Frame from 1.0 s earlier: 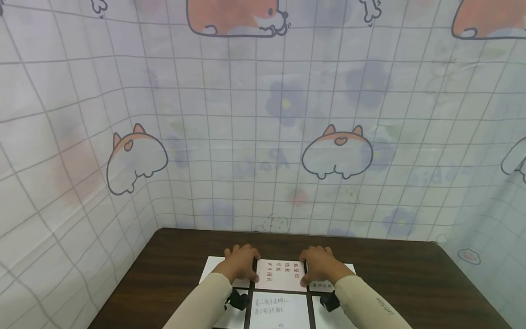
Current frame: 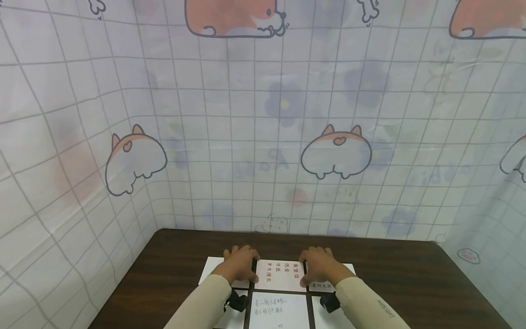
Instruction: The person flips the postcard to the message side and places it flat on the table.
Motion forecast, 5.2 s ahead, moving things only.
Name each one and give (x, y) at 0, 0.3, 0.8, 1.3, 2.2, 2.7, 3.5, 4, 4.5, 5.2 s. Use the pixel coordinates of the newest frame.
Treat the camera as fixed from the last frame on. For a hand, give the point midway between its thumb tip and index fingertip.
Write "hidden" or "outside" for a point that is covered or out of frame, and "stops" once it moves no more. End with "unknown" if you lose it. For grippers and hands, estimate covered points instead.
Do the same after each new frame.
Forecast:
right hand: (299, 270) (298, 270) (298, 268) (298, 266) (300, 259) (302, 264) stops

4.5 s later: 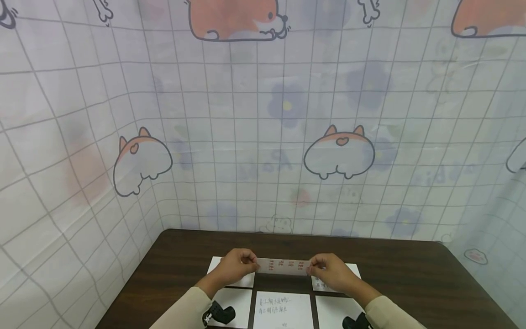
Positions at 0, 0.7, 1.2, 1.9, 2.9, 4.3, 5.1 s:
left hand: (257, 263) (257, 260) (260, 263) (261, 267) (261, 273) (276, 271) (290, 270)
right hand: (305, 266) (304, 266) (306, 265) (303, 271) (301, 275) (315, 271) (329, 272)

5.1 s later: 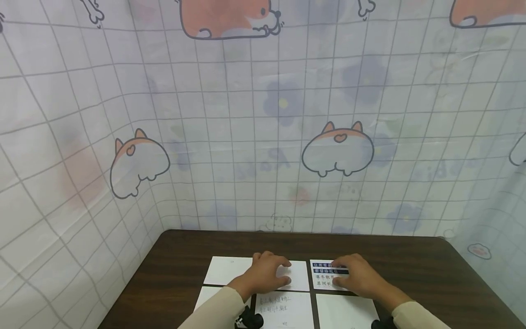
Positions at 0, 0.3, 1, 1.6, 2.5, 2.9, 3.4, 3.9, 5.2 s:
white postcard with blue text stripes: (335, 275) (335, 275) (335, 275) (335, 275) (337, 275) (336, 274) (337, 272) (338, 273) (339, 263)
left hand: (290, 269) (295, 270) (305, 271) (309, 268) (314, 269) (315, 266) (315, 264) (312, 261) (311, 254)
right hand: (329, 270) (333, 270) (341, 270) (346, 270) (347, 269) (347, 267) (350, 264) (352, 258) (359, 261)

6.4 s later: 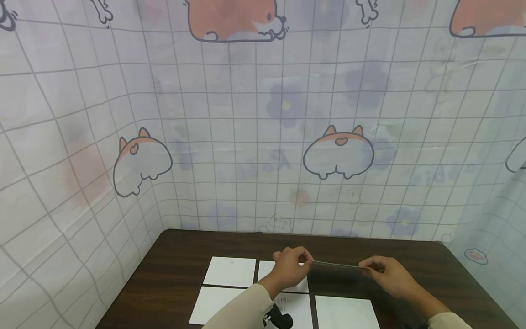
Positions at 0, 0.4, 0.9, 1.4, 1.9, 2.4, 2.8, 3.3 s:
white postcard with blue text stripes: (337, 265) (339, 267) (339, 269) (339, 272) (339, 276) (339, 278) stops
left hand: (310, 258) (309, 258) (312, 264) (313, 270) (314, 277) stops
right hand: (356, 264) (359, 264) (356, 267) (356, 273) (356, 276) (355, 279) stops

